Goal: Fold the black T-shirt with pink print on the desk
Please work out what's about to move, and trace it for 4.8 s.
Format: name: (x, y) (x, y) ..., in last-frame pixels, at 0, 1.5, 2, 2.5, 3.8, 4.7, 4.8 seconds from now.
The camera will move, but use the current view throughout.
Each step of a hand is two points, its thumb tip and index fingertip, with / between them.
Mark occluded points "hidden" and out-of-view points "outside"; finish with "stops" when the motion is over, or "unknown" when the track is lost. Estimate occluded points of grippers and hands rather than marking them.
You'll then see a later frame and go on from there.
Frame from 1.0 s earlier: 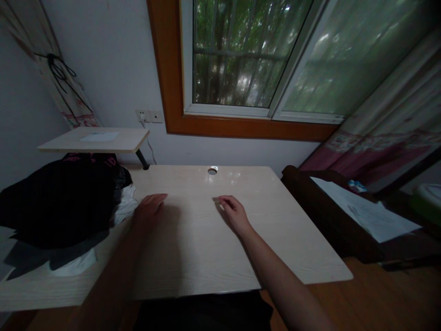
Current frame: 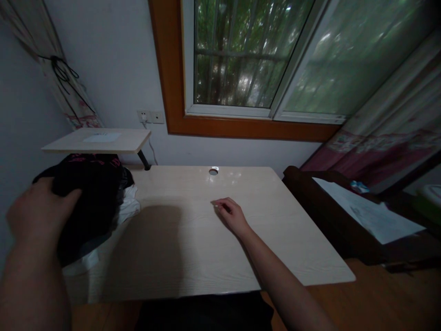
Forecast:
black T-shirt with pink print: (88, 198) (220, 201) (218, 201) (216, 208) (209, 244) (204, 237) (204, 238)
left hand: (81, 190)/(59, 184) (172, 203)/(174, 192) (173, 204)/(171, 191) (175, 212)/(177, 198) (182, 192)/(183, 188) unknown
right hand: (219, 206)/(214, 204) (288, 199)/(282, 195) (277, 195)/(285, 189) (264, 191)/(255, 187) (208, 197)/(201, 198) (199, 207)/(199, 206) (209, 196)/(210, 195)

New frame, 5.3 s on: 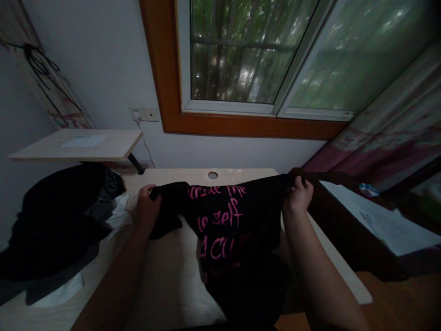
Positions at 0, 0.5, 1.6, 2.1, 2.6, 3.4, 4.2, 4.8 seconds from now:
black T-shirt with pink print: (231, 237) (229, 234) (214, 238) (202, 247) (202, 247) (205, 246) (205, 239) (206, 237)
left hand: (159, 194)/(155, 186) (149, 193)/(146, 183) (182, 222)/(174, 227) (163, 200)/(163, 203) (164, 197)/(164, 189) (165, 196)/(169, 191) (160, 182)/(158, 183) (168, 191)/(172, 187)
right hand: (297, 175)/(300, 180) (265, 188)/(272, 184) (240, 251)/(236, 250) (235, 207)/(233, 208) (234, 205)/(235, 202) (243, 205)/(246, 214) (257, 185)/(259, 186) (247, 198)/(245, 193)

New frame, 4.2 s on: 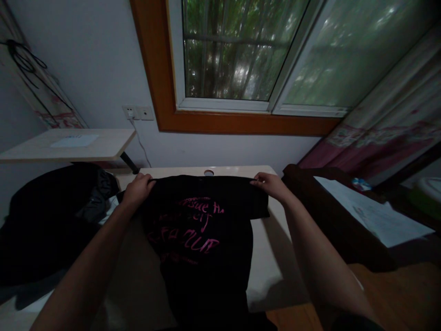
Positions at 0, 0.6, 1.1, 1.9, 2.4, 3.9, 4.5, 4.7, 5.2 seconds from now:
black T-shirt with pink print: (201, 237) (202, 235) (202, 236) (198, 250) (199, 251) (199, 245) stops
left hand: (154, 182)/(153, 182) (163, 190)/(167, 186) (164, 228)/(167, 212) (158, 279)/(158, 286) (163, 195)/(166, 191) (188, 194)/(183, 183) (173, 192)/(170, 182) (172, 191)/(169, 182) (167, 191)/(165, 182)
right hand: (252, 182)/(254, 183) (242, 195)/(240, 190) (246, 221)/(246, 205) (272, 258)/(268, 264) (263, 197)/(264, 191) (213, 196)/(213, 188) (253, 186)/(249, 183) (273, 189)/(274, 183) (265, 192)/(263, 188)

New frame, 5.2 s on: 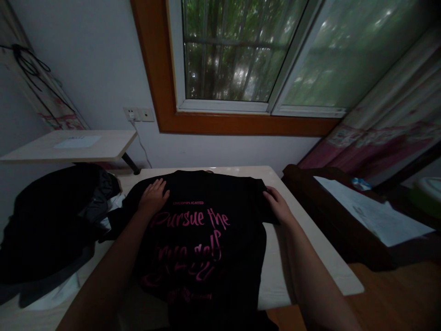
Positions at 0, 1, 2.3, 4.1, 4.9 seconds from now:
black T-shirt with pink print: (197, 245) (198, 245) (198, 244) (205, 233) (205, 233)
left hand: (168, 191)/(166, 182) (168, 191)/(166, 183) (169, 192)/(166, 182) (156, 218)/(158, 213) (153, 215)/(157, 211)
right hand: (265, 192)/(263, 188) (283, 194)/(287, 183) (222, 191)/(222, 184) (254, 211)/(250, 204) (249, 206)/(245, 198)

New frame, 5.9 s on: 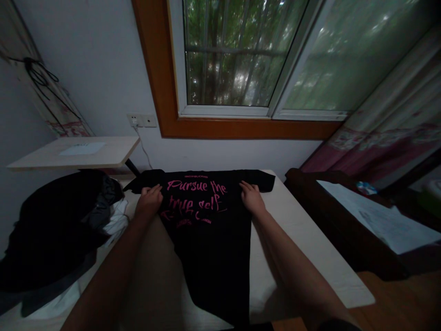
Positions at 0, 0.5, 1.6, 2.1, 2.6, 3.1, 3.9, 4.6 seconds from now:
black T-shirt with pink print: (207, 223) (206, 223) (204, 213) (203, 208) (203, 210) (201, 205) (205, 202) (197, 227)
left hand: (161, 194)/(165, 190) (165, 211)/(169, 204) (167, 199)/(172, 197) (167, 196)/(170, 192) (172, 216)/(177, 211) (183, 228)/(184, 214) (178, 223)/(184, 218) (137, 213)/(153, 216)
right hand: (243, 191)/(239, 184) (239, 205)/(235, 196) (232, 194)/(228, 187) (233, 192)/(229, 184) (199, 263)/(199, 245) (227, 221)/(228, 222) (263, 196)/(263, 195) (253, 227)/(244, 234)

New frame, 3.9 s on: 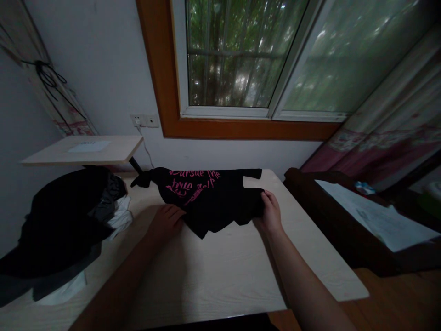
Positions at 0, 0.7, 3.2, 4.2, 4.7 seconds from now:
black T-shirt with pink print: (205, 199) (197, 221) (193, 229) (194, 231) (195, 236)
left hand: (179, 218)/(185, 213) (141, 207)/(155, 211) (121, 240)/(124, 219) (120, 250)/(128, 232) unknown
right hand: (261, 192)/(261, 192) (250, 221)/(242, 228) (255, 215)/(255, 203) (272, 245)/(261, 230) (267, 217)/(269, 217)

